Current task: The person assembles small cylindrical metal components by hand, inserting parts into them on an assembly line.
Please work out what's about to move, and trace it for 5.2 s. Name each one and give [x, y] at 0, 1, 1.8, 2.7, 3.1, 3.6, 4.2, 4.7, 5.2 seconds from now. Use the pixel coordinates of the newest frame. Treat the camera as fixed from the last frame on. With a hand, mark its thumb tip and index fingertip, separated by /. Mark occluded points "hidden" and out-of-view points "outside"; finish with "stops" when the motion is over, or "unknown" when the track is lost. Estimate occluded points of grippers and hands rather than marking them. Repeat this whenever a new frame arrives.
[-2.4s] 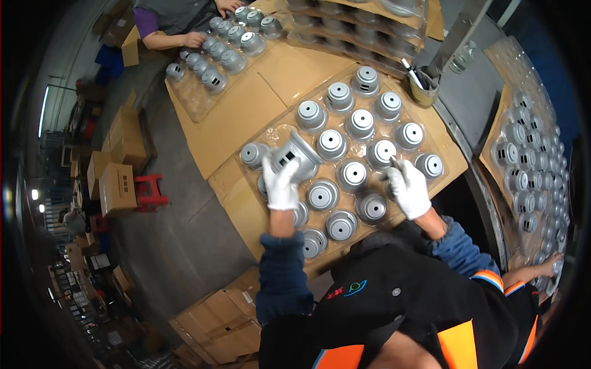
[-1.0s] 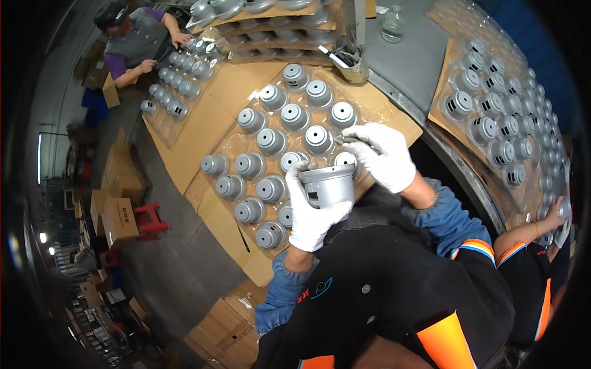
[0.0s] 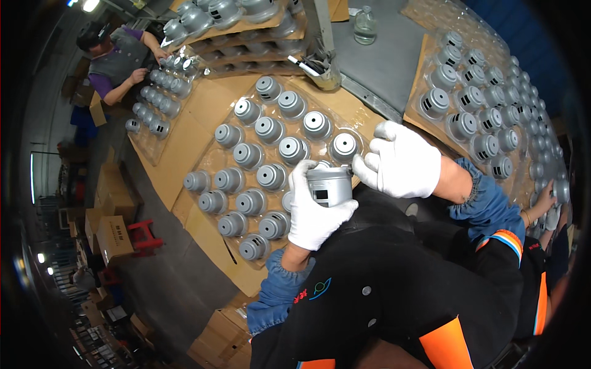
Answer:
silver cylindrical metal housing: [329, 186] [331, 189] [341, 191] [348, 210] [341, 218] [338, 200] [338, 197] stops
small dark metal hand tool: [354, 168] [363, 187] [391, 158] [379, 153] [373, 174] [370, 179] [361, 184] [361, 184] [372, 159]
left hand: [351, 204]/[314, 165] [350, 204]/[325, 189] [363, 208]/[323, 171] [353, 238]/[335, 180] [311, 227]/[358, 186] [347, 219]/[326, 171] [355, 218]/[322, 169] [350, 213]/[314, 174] [355, 211]/[317, 172]
right hand: [379, 176]/[364, 159] [366, 181]/[377, 197] [381, 175]/[381, 172] [378, 160]/[378, 155] [380, 177]/[376, 172] [383, 181]/[375, 169] [385, 193]/[374, 180] [374, 199]/[377, 191] [381, 153]/[377, 176]

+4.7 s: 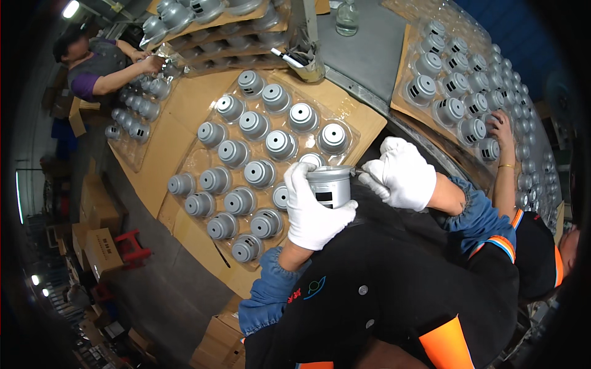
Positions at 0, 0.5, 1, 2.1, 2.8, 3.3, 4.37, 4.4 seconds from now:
silver cylindrical metal housing: [330, 186] [334, 184] [290, 178] [195, 159] stops
silver cylindrical metal housing: [211, 134] [211, 134] [211, 134] [209, 131] [288, 170] [303, 180] stops
small dark metal hand tool: [357, 172] [368, 146] [361, 118] [324, 125] [304, 120] [307, 127] [328, 156] [328, 156]
left hand: [348, 202]/[309, 165] [353, 201]/[311, 163] [308, 195]/[271, 157] [219, 139]/[198, 130] [314, 191]/[260, 150] [326, 203]/[282, 156] stops
right hand: [372, 186]/[374, 178] [376, 140]/[374, 163] [359, 123]/[368, 128] [323, 131]/[328, 131] [301, 132]/[300, 129] [309, 140]/[305, 134] [359, 164]/[343, 147] [359, 164]/[345, 148]

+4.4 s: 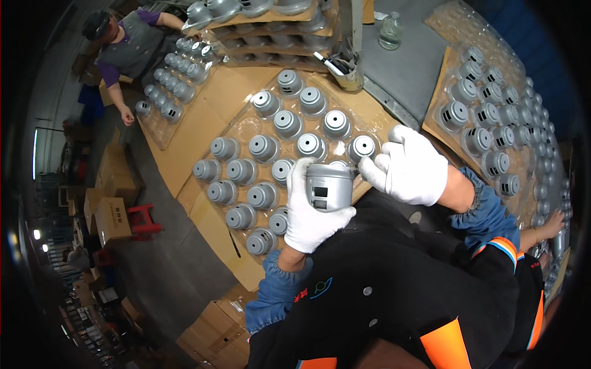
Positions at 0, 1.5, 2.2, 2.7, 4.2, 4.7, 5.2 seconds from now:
silver cylindrical metal housing: [329, 186] [338, 193] [341, 194] [338, 193] [341, 203] stops
small dark metal hand tool: [356, 169] [366, 168] [361, 177] [365, 178] [384, 155] [367, 184] [365, 186]
left hand: [350, 210]/[313, 164] [353, 220]/[324, 168] [360, 221]/[325, 166] [356, 210]/[321, 174] [357, 229]/[325, 176] [363, 227]/[327, 176] [360, 223]/[324, 177]
right hand: [384, 181]/[373, 163] [386, 174]/[368, 164] [386, 188]/[380, 173] [368, 181]/[388, 192] [380, 162]/[381, 153] [381, 192]/[376, 179] [387, 198]/[383, 186]

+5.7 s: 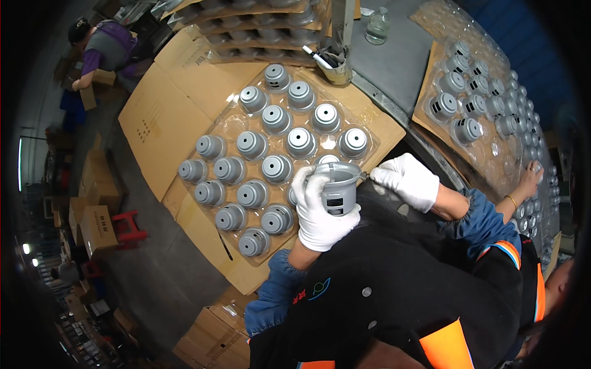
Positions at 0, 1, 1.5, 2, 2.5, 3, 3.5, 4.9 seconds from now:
silver cylindrical metal housing: [338, 188] [326, 183] [223, 120] [230, 122] stops
silver cylindrical metal housing: [252, 99] [252, 99] [252, 99] [257, 95] [288, 110] [325, 153] [341, 168] [256, 96]
small dark metal hand tool: [366, 175] [369, 129] [368, 139] [355, 134] [326, 94] [351, 112] [365, 118] [365, 101]
left hand: [353, 206]/[325, 175] [338, 208]/[305, 153] [232, 123]/[215, 108] [266, 111]/[257, 92] [288, 146]/[298, 126] [337, 178]/[293, 133] [360, 195]/[307, 144] [261, 102]/[247, 89]
right hand: [370, 174]/[380, 189] [368, 131]/[378, 136] [368, 142]/[376, 144] [354, 140]/[360, 139] [323, 99]/[318, 105] [344, 118]/[339, 118] [357, 125]/[350, 127] [363, 103]/[361, 109]

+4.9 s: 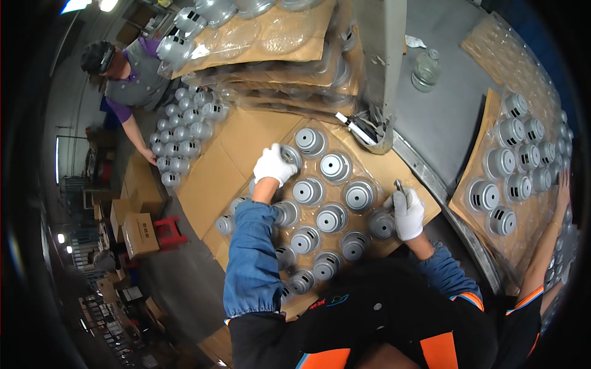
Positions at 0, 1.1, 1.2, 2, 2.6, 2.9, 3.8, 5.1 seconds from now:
silver cylindrical metal housing: [310, 142] [343, 234] [346, 243] [348, 258] [336, 262] [336, 266] [342, 273] [342, 277]
small dark metal hand tool: [400, 187] [370, 185] [378, 198] [381, 216] [356, 266] [356, 269] [368, 273] [354, 289]
left hand: [293, 167]/[279, 149] [349, 256]/[329, 230] [346, 268]/[327, 223] [366, 286]/[324, 244] [356, 276]/[315, 253] [354, 278]/[317, 258] [357, 283]/[331, 273] [358, 296]/[329, 262]
right hand: [397, 191]/[394, 195] [360, 208]/[358, 199] [365, 212]/[364, 208] [373, 229]/[369, 222] [374, 270]/[370, 263] [379, 274]/[370, 267] [369, 284]/[382, 280] [372, 298]/[365, 292]

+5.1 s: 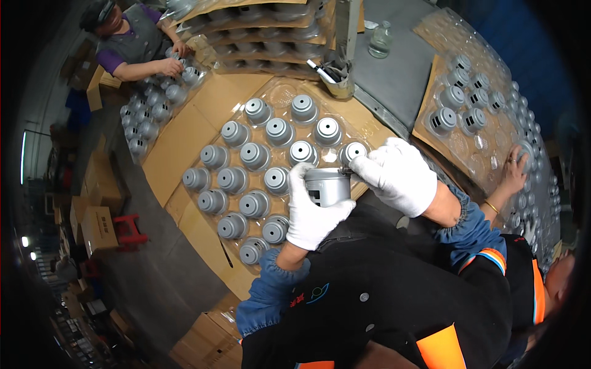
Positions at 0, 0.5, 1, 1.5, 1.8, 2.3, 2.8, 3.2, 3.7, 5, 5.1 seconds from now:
silver cylindrical metal housing: [328, 187] [330, 184] [314, 173] [341, 194] [335, 194] [333, 192] [333, 188] [331, 185] [347, 182] [284, 96] [284, 96]
small dark metal hand tool: [347, 170] [350, 170] [350, 172] [371, 150] [380, 140] [379, 146] [354, 173] [355, 173] hidden [353, 108] [353, 108]
left hand: [349, 203]/[312, 167] [348, 197]/[314, 165] [334, 183]/[316, 173] [363, 204]/[332, 168] [353, 215]/[319, 173] [351, 208]/[314, 170] [351, 204]/[317, 170] [349, 198]/[316, 168] [363, 197]/[332, 161] [215, 239]/[212, 241] [220, 243]/[219, 244]
right hand: [368, 179]/[360, 168] [369, 183]/[365, 172] [357, 166]/[362, 182] [337, 150]/[342, 149] [379, 143]/[388, 150] [375, 152]/[378, 148] [371, 180]/[369, 171] [362, 182]/[370, 182] [340, 147]/[347, 147] [338, 120]/[346, 125] [334, 120]/[343, 126]

